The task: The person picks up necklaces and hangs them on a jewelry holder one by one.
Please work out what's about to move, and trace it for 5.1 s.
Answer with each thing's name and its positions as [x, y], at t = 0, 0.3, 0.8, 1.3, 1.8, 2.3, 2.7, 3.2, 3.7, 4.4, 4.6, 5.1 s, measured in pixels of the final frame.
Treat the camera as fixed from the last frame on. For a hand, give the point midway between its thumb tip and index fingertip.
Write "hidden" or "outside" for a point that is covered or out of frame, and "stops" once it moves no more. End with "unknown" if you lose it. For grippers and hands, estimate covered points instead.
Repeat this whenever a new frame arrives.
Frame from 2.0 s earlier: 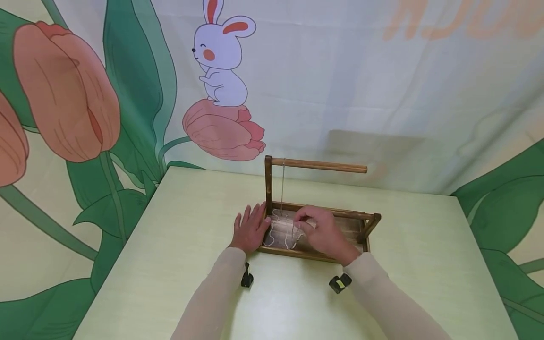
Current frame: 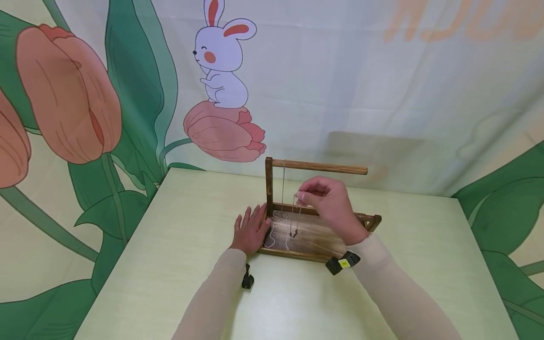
thin necklace with dark pendant: [295, 216] [297, 215] [297, 212] [300, 208] [305, 204] [311, 202] [315, 201] [320, 202] [325, 203] [332, 201] [334, 202] [338, 202]
right hand: [289, 191] [290, 189] [290, 186] [294, 180] [298, 177] [305, 175] [309, 174] [314, 175] [320, 175] [327, 174] [329, 173] [333, 173]

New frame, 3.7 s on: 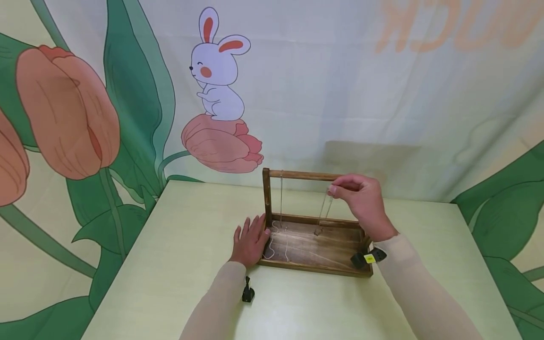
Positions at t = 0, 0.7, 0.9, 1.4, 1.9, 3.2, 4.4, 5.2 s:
thin necklace with dark pendant: [324, 212] [331, 210] [333, 211] [336, 211] [343, 210] [361, 209] [361, 207] [360, 201]
right hand: [317, 184] [325, 183] [327, 182] [331, 182] [336, 182] [353, 179] [355, 175] [352, 171]

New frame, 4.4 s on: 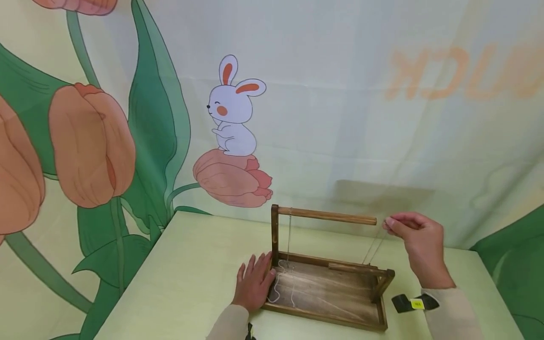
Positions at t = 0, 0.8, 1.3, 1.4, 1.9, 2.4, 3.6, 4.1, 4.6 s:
thin necklace with dark pendant: [374, 246] [373, 240] [369, 240] [370, 240] [367, 237] [365, 237] [352, 233] [345, 232] [339, 234]
right hand: [367, 212] [364, 207] [361, 205] [361, 205] [360, 203] [357, 204] [346, 200] [339, 200] [332, 201]

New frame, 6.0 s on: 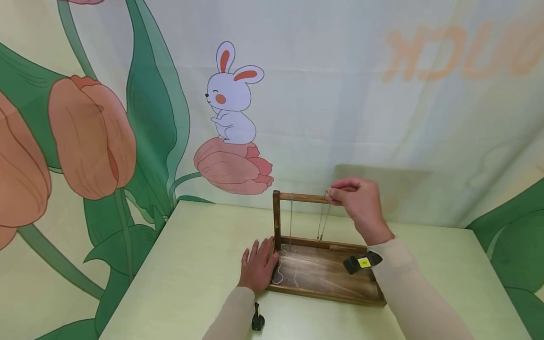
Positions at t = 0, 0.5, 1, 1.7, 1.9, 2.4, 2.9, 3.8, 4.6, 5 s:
thin necklace with dark pendant: [323, 217] [318, 217] [313, 216] [308, 219] [307, 221] stops
right hand: [316, 187] [311, 187] [306, 186] [300, 191] [299, 194] [299, 196] [298, 194] [300, 211] [285, 237] [288, 253]

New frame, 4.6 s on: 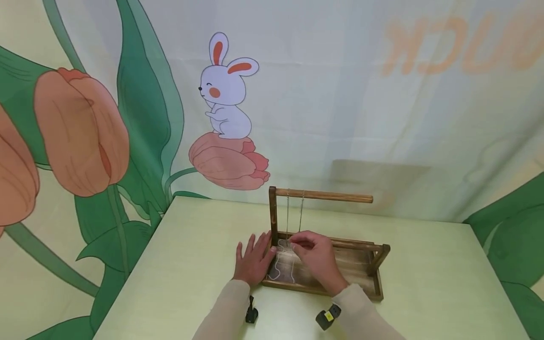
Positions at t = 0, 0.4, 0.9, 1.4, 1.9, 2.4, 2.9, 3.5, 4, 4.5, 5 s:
right hand: [282, 234] [285, 249] [290, 253] [286, 238] [285, 236] [285, 237] [289, 239] [284, 236] [280, 235] [280, 227] [282, 221]

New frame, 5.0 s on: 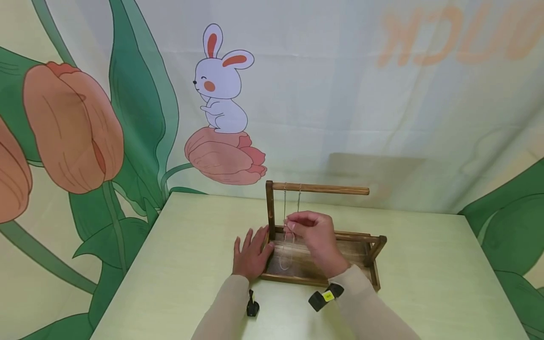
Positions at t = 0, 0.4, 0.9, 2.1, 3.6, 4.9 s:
silver chain necklace: [287, 246] [291, 242] [293, 235] [303, 227] [317, 223] [334, 220]
right hand: [279, 216] [280, 211] [282, 206] [294, 196] [310, 192] [326, 189]

